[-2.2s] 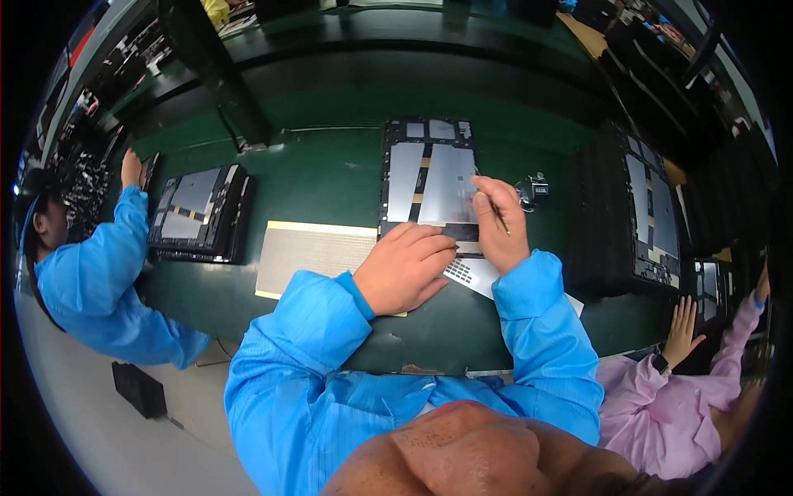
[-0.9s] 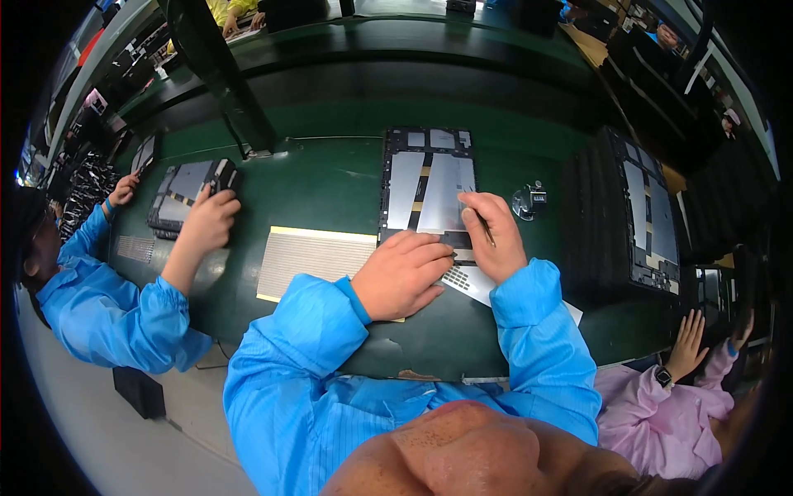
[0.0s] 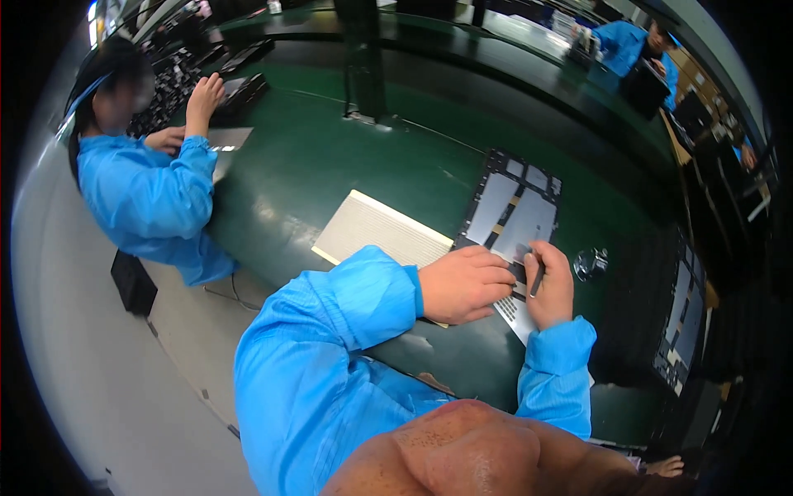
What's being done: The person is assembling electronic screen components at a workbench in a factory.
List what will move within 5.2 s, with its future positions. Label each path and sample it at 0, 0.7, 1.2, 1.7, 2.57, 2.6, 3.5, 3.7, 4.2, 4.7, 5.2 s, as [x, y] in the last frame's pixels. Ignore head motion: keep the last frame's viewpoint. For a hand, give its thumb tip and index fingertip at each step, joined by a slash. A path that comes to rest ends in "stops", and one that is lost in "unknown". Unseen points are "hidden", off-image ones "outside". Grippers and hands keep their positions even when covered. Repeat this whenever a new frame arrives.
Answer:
black tweezers: [538, 277] [536, 277] [529, 277] [535, 267] hidden hidden [591, 293] [610, 321] [554, 332] [552, 337] [560, 297]
left hand: [489, 310]/[507, 292] [489, 310]/[508, 292] [482, 308]/[506, 288] [481, 310]/[506, 294] [484, 310]/[495, 304] [484, 310]/[496, 305] [481, 310]/[495, 304] [482, 311]/[496, 303] [480, 328]/[495, 313] [476, 329]/[498, 317] [459, 294]/[480, 275]
right hand: [528, 258]/[531, 245] [526, 262]/[532, 247] [522, 261]/[526, 248] [525, 260]/[528, 246] [594, 290]/[606, 255] [594, 290]/[605, 253] [588, 290]/[609, 264] [611, 306]/[591, 287] [528, 326]/[536, 324] [525, 329]/[535, 328] [531, 290]/[540, 288]

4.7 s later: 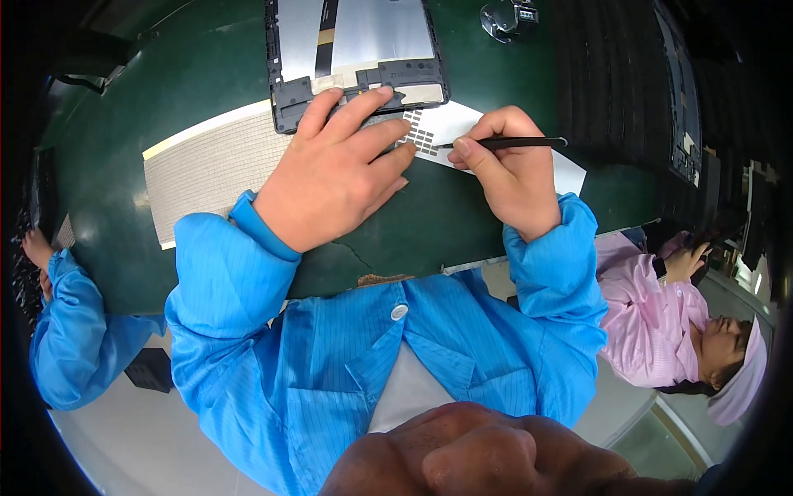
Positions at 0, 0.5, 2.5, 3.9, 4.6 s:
black tweezers: [502, 143] [488, 89] [452, 48] hidden hidden
black-framed silver screen panel: [352, 37] [352, 37] [87, 195] [90, 186] [90, 186]
black-framed silver screen panel: [682, 99] [682, 99] [682, 99] [677, 82] [705, 66]
left hand: [389, 181]/[409, 150] [334, 159]/[340, 120] [99, 204]/[109, 204] [649, 121]/[639, 78] [643, 144]/outside
right hand: [457, 148]/[470, 139] [431, 99]/[445, 88] [420, 47]/[428, 43] [709, 179]/[706, 176] [711, 184]/[709, 184]

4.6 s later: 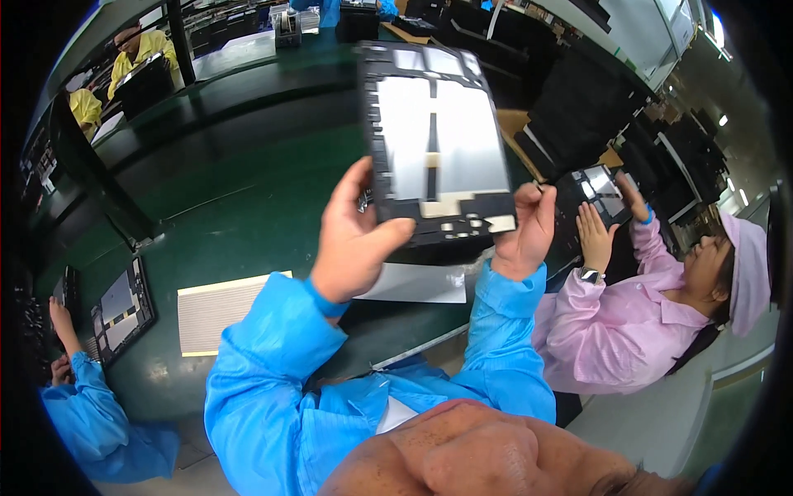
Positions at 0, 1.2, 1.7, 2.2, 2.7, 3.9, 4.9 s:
black tweezers: hidden [329, 249] [335, 236] [331, 293] [330, 292] [319, 255] [336, 240]
black-framed silver screen panel: [436, 143] [264, 229] stops
left hand: [404, 222]/[373, 160] [276, 297]/[275, 281] [283, 298]/[287, 283] [284, 347]/[285, 337] [293, 349]/[293, 335] [274, 301]/[276, 277] [274, 300]/[280, 277]
right hand: [547, 192]/[542, 194] [303, 269]/[308, 262] [308, 259]/[314, 246] [310, 309]/[313, 300] [311, 309]/[313, 301] [294, 276]/[298, 265] [316, 255]/[321, 245]

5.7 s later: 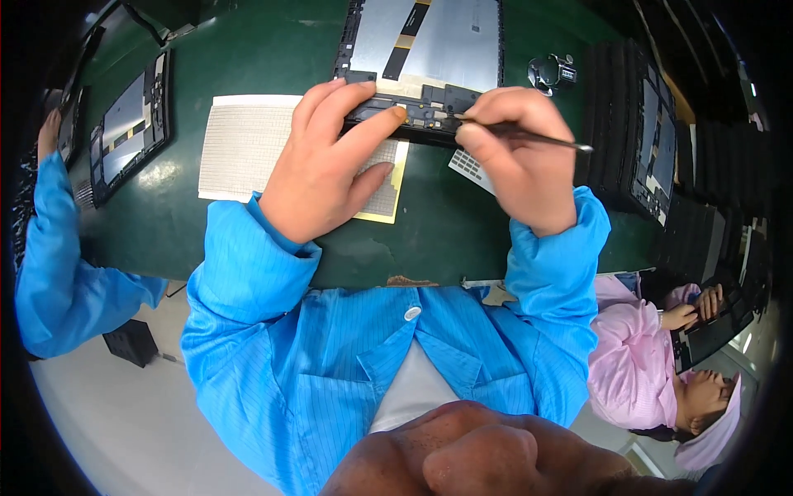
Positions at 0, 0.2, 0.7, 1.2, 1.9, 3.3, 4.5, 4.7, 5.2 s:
black tweezers: [520, 133] [574, 92] [584, 109] [533, 112] [629, 137] [507, 125] [455, 173] [456, 171] [471, 106]
black-framed silver screen panel: [421, 50] [428, 46] [442, 19] [133, 126] [116, 129] stops
left hand: [369, 162]/[395, 108] [376, 115]/[347, 59] [381, 110]/[342, 49] [145, 181]/[139, 161] [132, 162]/[132, 165] [390, 170]/[402, 145] [373, 160]/[405, 129] [374, 160]/[405, 127] [368, 160]/[384, 131]
right hand: [474, 124]/[487, 112] [558, 73]/[563, 71] [571, 93]/[574, 86] [515, 105]/[519, 94] [598, 115]/[598, 106] [459, 132]/[471, 124] [412, 182]/[423, 172] [415, 179]/[425, 172] [424, 117]/[439, 105]

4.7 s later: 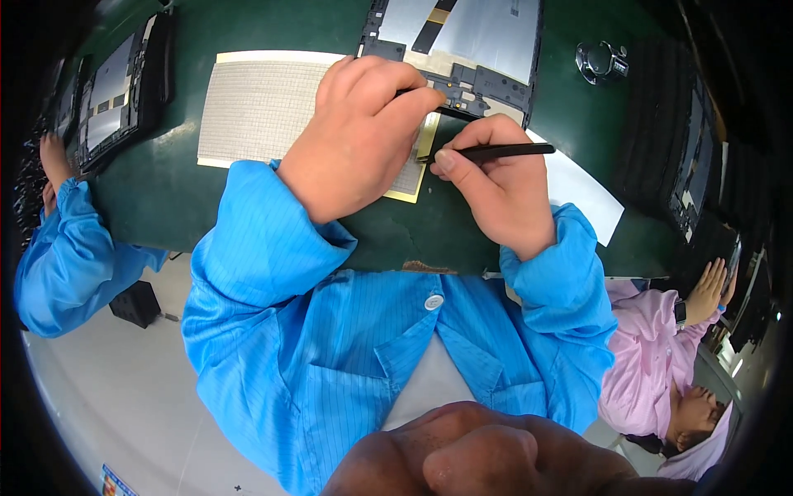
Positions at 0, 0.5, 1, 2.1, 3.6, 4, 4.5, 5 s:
black tweezers: [489, 153] [517, 83] [510, 91] [494, 152] [537, 114] [542, 90] [516, 98] [519, 83]
left hand: [398, 131]/[437, 97] [392, 131]/[413, 100] [392, 123]/[411, 98] [392, 125]/[422, 94] [399, 120]/[424, 99] [394, 129]/[414, 94] stops
right hand: [443, 157]/[455, 149] [461, 89]/[480, 77] [452, 94]/[468, 84] [446, 158]/[460, 148] [485, 112]/[497, 102] [486, 89]/[503, 75] [460, 101]/[470, 90] [457, 89]/[472, 79]

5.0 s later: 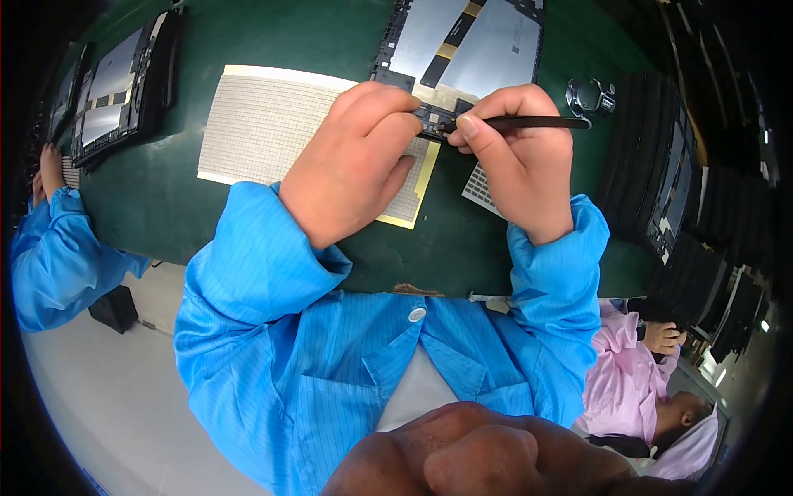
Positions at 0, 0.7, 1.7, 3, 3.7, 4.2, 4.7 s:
black tweezers: [518, 123] [522, 123] [585, 97] [542, 91] [522, 91] hidden hidden
black-framed silver screen panel: [462, 56] [462, 56] [467, 41] [96, 127] hidden hidden hidden
right hand: [461, 124]/[475, 116] [469, 124]/[482, 116] [583, 77]/[572, 77] [514, 75]/[515, 74] [488, 92]/[491, 83] [674, 254]/[674, 252] [664, 235]/[659, 227]

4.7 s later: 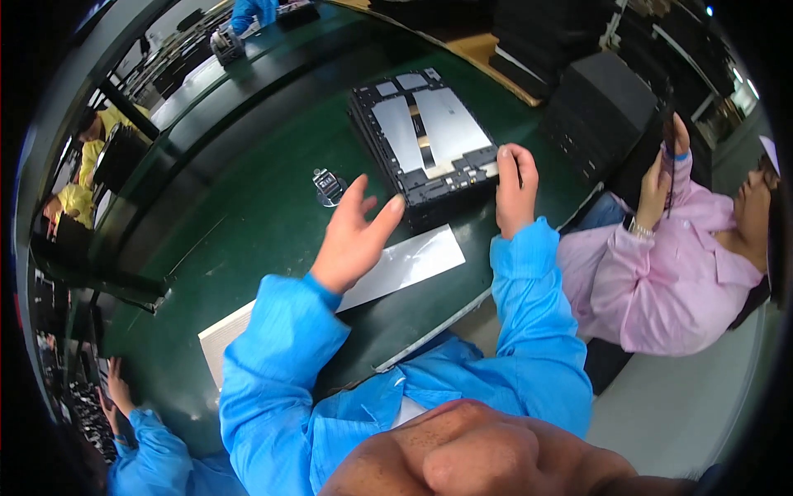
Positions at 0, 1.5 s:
stack of black-framed silver screen panels: [424, 136] [251, 239]
left hand: [396, 201]/[365, 182] [257, 280]/[248, 265]
right hand: [503, 150]/[498, 150] [304, 240]/[308, 223]

